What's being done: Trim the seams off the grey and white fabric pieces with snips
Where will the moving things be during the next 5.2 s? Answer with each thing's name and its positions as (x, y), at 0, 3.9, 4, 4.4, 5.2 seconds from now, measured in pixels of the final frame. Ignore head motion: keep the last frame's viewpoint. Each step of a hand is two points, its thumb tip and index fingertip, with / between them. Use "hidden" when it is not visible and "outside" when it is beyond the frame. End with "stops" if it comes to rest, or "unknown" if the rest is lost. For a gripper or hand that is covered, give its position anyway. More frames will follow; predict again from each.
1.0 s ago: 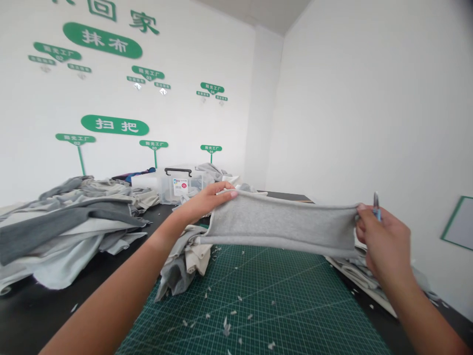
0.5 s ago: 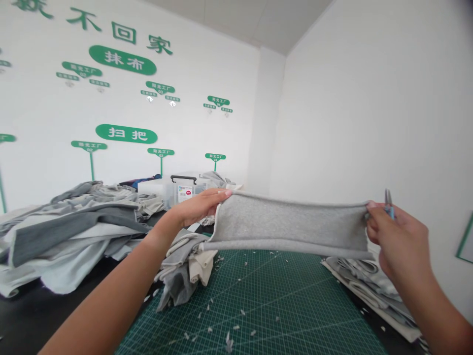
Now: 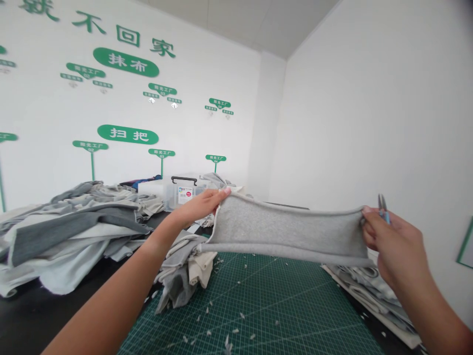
blue-handled thread snips: (384, 210) hidden (281, 261) (275, 280) (272, 279)
long grey fabric strip: (292, 230) (98, 223) stops
wide white and grey fabric piece: hidden (237, 238) (253, 253) (263, 288) (265, 303)
left hand: (233, 195)/(226, 211) (231, 231)/(235, 233) (247, 247)/(251, 249) (260, 277)/(261, 281) (264, 286)/(267, 285)

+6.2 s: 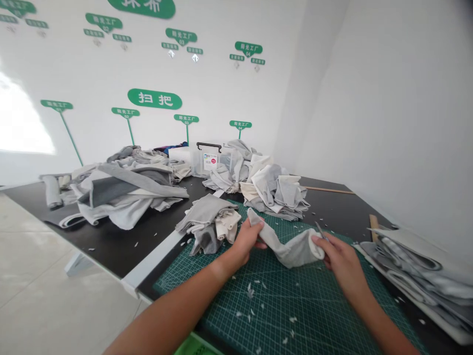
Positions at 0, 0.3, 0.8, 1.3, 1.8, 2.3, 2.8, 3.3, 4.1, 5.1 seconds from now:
blue-handled thread snips: (322, 234) (339, 230) (331, 242) (331, 212) (404, 213) (420, 218) (387, 288) (328, 263) (271, 238) (274, 240)
wide white and grey fabric piece: (288, 249) (287, 232) (298, 256) (291, 245) (304, 258) (311, 245) (308, 260) (301, 278) (315, 279) (316, 280)
left hand: (264, 224)/(264, 222) (255, 217)/(251, 214) (290, 245)/(295, 222) (270, 227)/(279, 222) (278, 223)/(285, 226) (290, 202)/(282, 209) (257, 249)/(271, 254) (243, 235)/(249, 233) (254, 235)/(260, 234) (257, 238)/(262, 239)
right hand: (313, 236)/(317, 247) (327, 231)/(330, 240) (314, 236)/(312, 244) (317, 210)/(318, 221) (382, 210)/(407, 237) (398, 212)/(424, 234) (369, 289)/(404, 319) unknown

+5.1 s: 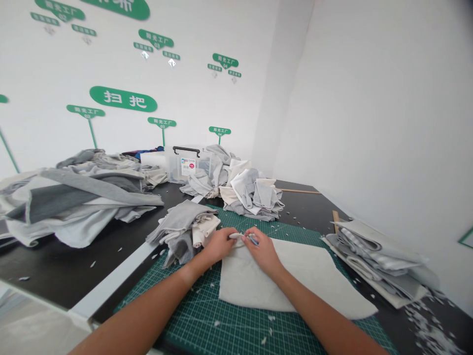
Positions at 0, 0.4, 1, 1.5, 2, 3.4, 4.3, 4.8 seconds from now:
blue-handled thread snips: (252, 240) (252, 239) (249, 240) (253, 239) (250, 236) (250, 240) (253, 234) (271, 244)
left hand: (235, 241)/(241, 240) (243, 236)/(243, 236) (237, 231)/(238, 232) (241, 230)/(242, 233) (243, 230)/(244, 233) (241, 233)/(242, 237) (239, 230)/(240, 233) (222, 233)/(229, 227)
right hand: (244, 237)/(246, 238) (246, 236)/(246, 236) (245, 238)/(243, 237) (246, 235)/(244, 238) (247, 233)/(245, 239) (244, 236)/(246, 244) (249, 230)/(248, 239) (263, 230)/(267, 243)

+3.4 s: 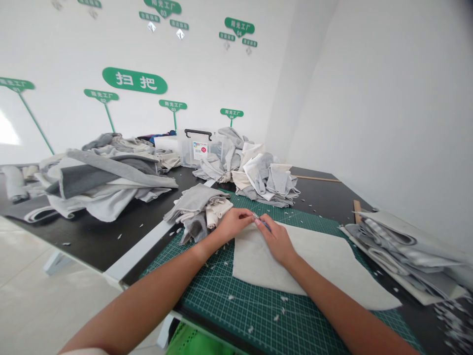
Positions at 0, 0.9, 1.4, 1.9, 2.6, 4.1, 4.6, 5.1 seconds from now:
blue-handled thread snips: (265, 225) (268, 220) (286, 231) (305, 242) hidden (320, 252) (322, 252) (330, 251)
wide white and grey fabric piece: (306, 260) (306, 258) (297, 257) (293, 260) (289, 256) (285, 268) stops
left hand: (255, 218)/(256, 222) (253, 215)/(253, 218) (235, 217)/(242, 211) (252, 229)/(255, 231) (242, 223)/(248, 225) (289, 253)/(295, 253) (292, 255)/(296, 252) (303, 266)/(305, 255)
right hand: (259, 221)/(260, 228) (264, 216)/(262, 224) (278, 216)/(281, 229) (308, 238)/(313, 254) unknown

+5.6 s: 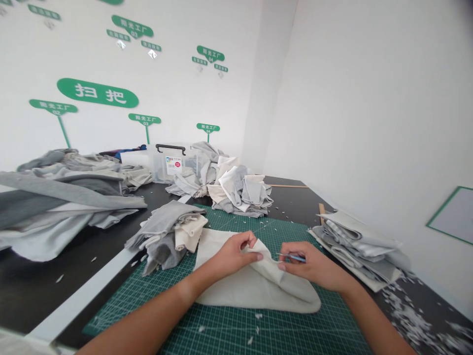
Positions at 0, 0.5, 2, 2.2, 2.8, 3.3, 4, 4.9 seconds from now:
blue-handled thread snips: (293, 257) (295, 253) (280, 250) (280, 250) (281, 248) (279, 242) (274, 250) (271, 253)
left hand: (264, 259)/(255, 252) (258, 245)/(257, 246) stops
right hand: (280, 263)/(285, 268) (283, 256)/(289, 262) (268, 249)/(268, 252) (268, 247)/(267, 249) (270, 244)/(269, 245) (273, 241)/(276, 249) (266, 248)/(272, 259) (264, 250)/(267, 260)

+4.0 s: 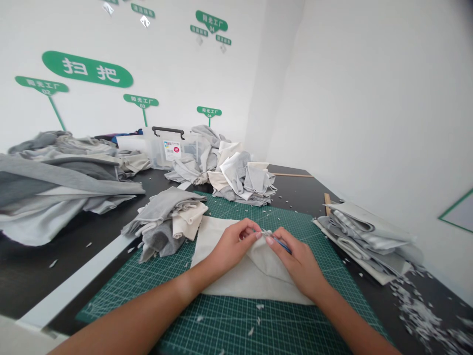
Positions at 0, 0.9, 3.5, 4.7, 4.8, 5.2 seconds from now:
blue-handled thread snips: (279, 242) (276, 244) hidden (298, 248) stops
wide white and grey fabric piece: (253, 267) (254, 267) (275, 253) (249, 250) stops
left hand: (261, 234)/(261, 235) (263, 236)/(262, 238) (265, 269)/(271, 263) (280, 258)/(275, 269) stops

